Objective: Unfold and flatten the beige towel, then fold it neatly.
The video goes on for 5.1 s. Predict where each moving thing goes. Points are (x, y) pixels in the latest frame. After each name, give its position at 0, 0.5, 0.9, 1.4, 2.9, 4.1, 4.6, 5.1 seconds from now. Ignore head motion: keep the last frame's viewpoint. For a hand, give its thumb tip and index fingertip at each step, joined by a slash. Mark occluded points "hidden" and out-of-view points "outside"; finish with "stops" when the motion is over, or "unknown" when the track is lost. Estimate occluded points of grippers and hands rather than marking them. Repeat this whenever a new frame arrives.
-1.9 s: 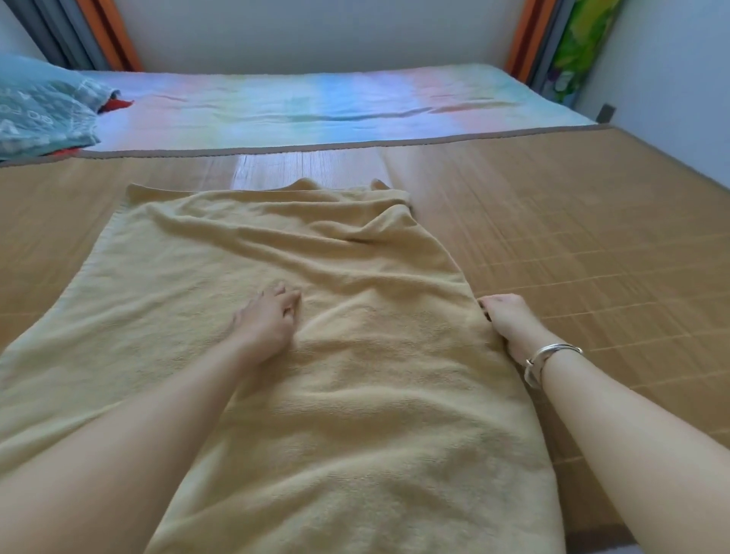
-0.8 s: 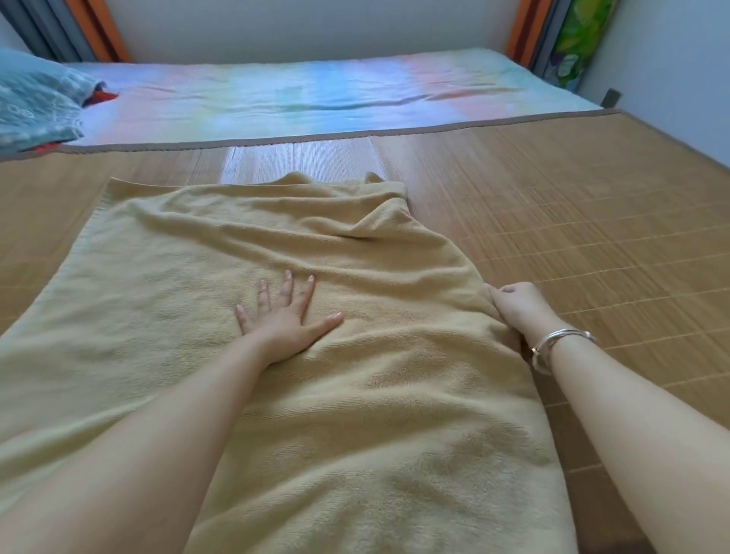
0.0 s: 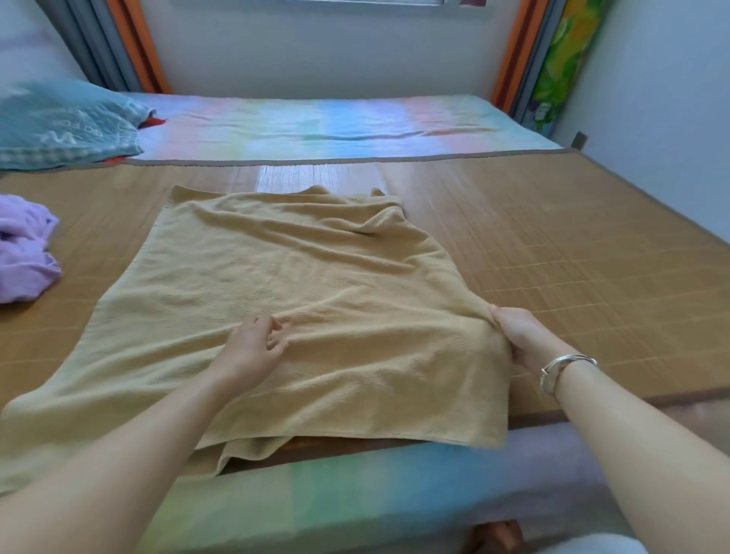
beige towel: (285, 320) (299, 318) (298, 323) (292, 329) (313, 270) (366, 257) (375, 251) (374, 256)
left hand: (289, 340)/(282, 326) (277, 339)/(269, 320) (307, 388)/(295, 345) (350, 462)/(327, 422) (347, 233)/(343, 227) (403, 198)/(400, 195) (402, 199)/(408, 178) (407, 215)/(394, 201)
right hand: (487, 304)/(483, 317) (502, 317)/(510, 341) (506, 366)/(495, 381) (512, 354)/(522, 384) (407, 228)/(413, 239) (410, 215)/(414, 216) (447, 203)/(454, 211) (444, 210)/(451, 223)

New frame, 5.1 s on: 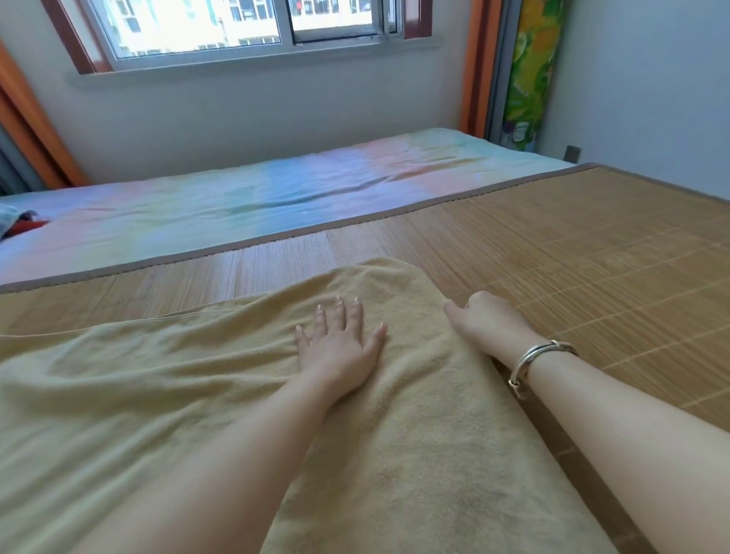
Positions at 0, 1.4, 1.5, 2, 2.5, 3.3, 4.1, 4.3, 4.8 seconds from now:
beige towel: (331, 417) hidden hidden hidden outside outside outside outside hidden
left hand: (381, 323)/(356, 296) outside outside unknown

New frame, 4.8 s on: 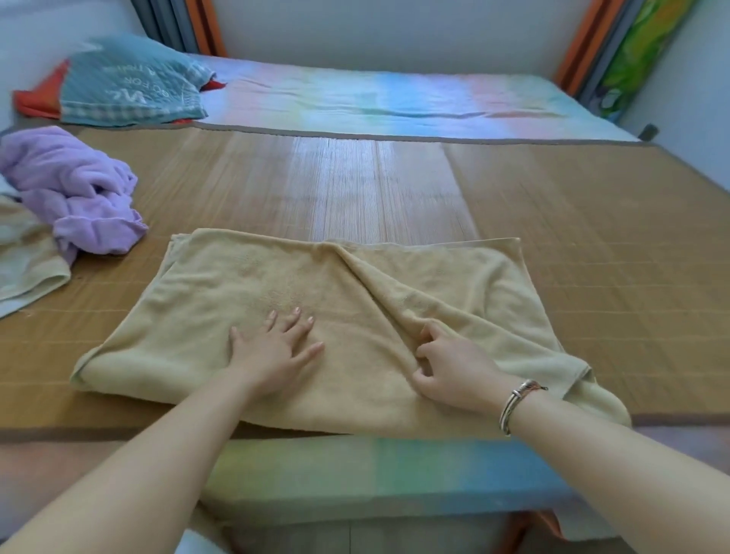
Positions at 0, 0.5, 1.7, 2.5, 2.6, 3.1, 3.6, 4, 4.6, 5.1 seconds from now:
beige towel: (342, 337) (346, 334) (421, 311) (386, 317) (380, 321) (386, 334) (337, 330) (298, 328) (324, 325) (365, 333)
left hand: (321, 343)/(312, 313) (434, 354)/(447, 310) (448, 234)/(441, 237) (475, 320)/(452, 285) (471, 325)/(440, 286) (391, 298)/(369, 277) (194, 293)/(182, 289) (222, 274)/(210, 274) (194, 339)/(168, 337) (110, 419)/(120, 409)
right hand: (411, 364)/(426, 370) (555, 356)/(553, 354) (526, 249)/(532, 254) (550, 338)/(557, 359) (564, 332)/(570, 345) (509, 299)/(507, 282) (275, 260)/(266, 248) (251, 244)/(245, 245) (237, 284)/(227, 255) (258, 344)/(256, 318)

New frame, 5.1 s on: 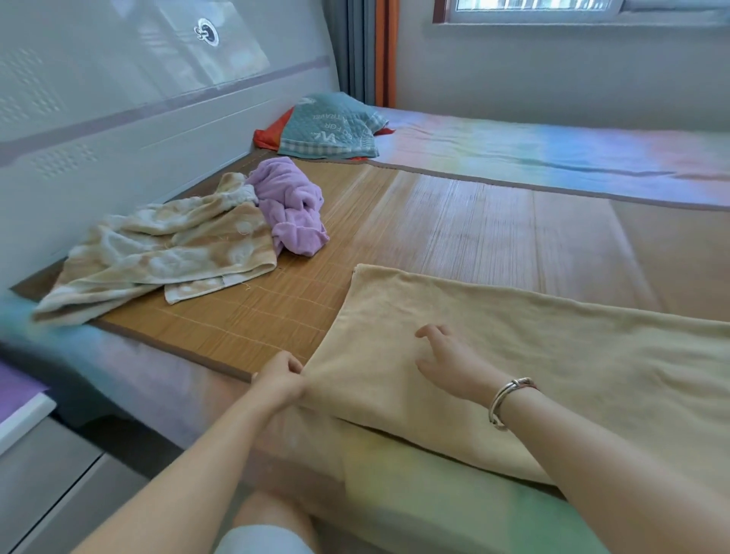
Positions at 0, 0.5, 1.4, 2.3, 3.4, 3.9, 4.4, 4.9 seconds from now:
beige towel: (525, 377) (542, 387) (564, 383) (537, 414) (533, 417) (580, 432) (662, 447) (527, 383)
left hand: (296, 382)/(303, 377) (440, 426)/(463, 368) (416, 383)/(445, 389) (413, 338)/(410, 320) (644, 422)/(620, 373) (715, 478)/(693, 436) outside (407, 299)/(433, 332)
right hand: (417, 357)/(416, 333) (583, 467)/(563, 405) outside/(727, 483) (713, 409)/(699, 411) outside outside outside (444, 314)/(451, 337)

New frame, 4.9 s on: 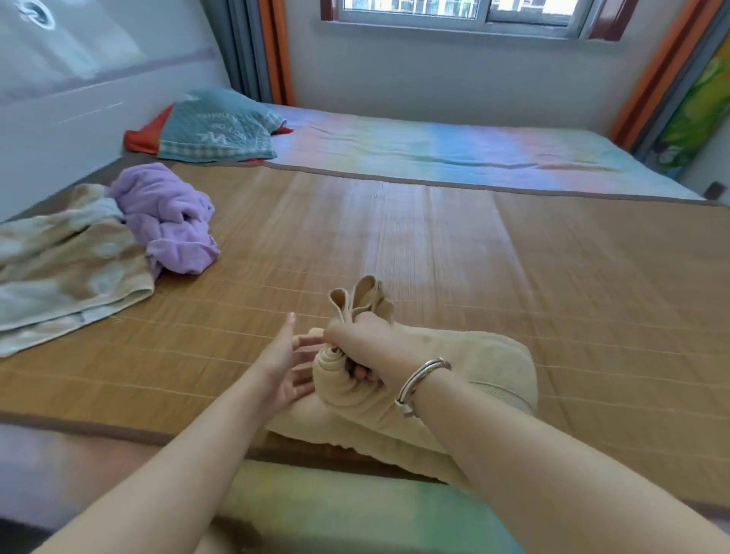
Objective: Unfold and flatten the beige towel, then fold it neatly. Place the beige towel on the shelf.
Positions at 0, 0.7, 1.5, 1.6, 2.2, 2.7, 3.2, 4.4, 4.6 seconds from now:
beige towel: (416, 383) (406, 402) (323, 379) (236, 357) hidden hidden hidden hidden hidden
left hand: (296, 314)/(328, 344) (309, 348)/(286, 350) (227, 356)/(232, 378) (116, 331)/(144, 348) unknown
right hand: (330, 327)/(337, 351) (423, 377)/(438, 342) (449, 371)/(420, 355) (372, 342)/(341, 328) outside unknown

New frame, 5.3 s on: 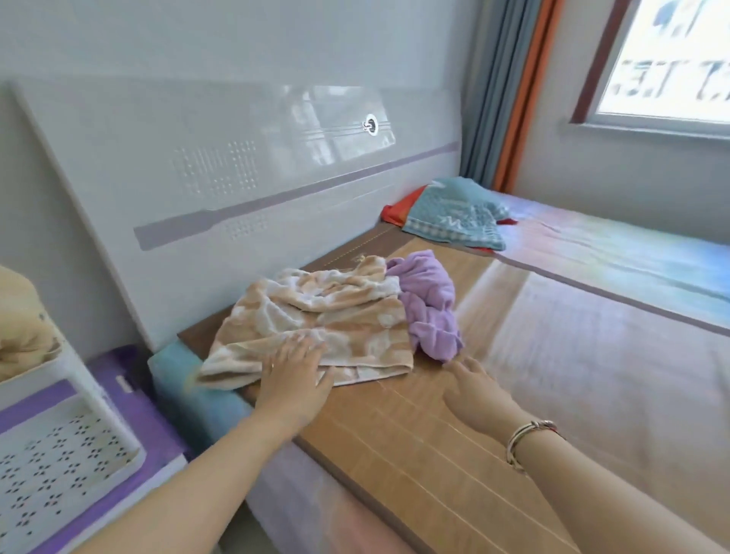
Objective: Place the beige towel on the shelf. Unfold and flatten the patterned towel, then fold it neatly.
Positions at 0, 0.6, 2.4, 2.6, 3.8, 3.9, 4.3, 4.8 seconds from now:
tan and white patterned towel: (319, 320) (314, 325) (569, 406) outside outside outside outside outside
left hand: (333, 361)/(326, 334) (326, 372)/(332, 358) unknown
right hand: (448, 393)/(441, 368) (396, 378)/(384, 374) outside outside outside outside outside outside

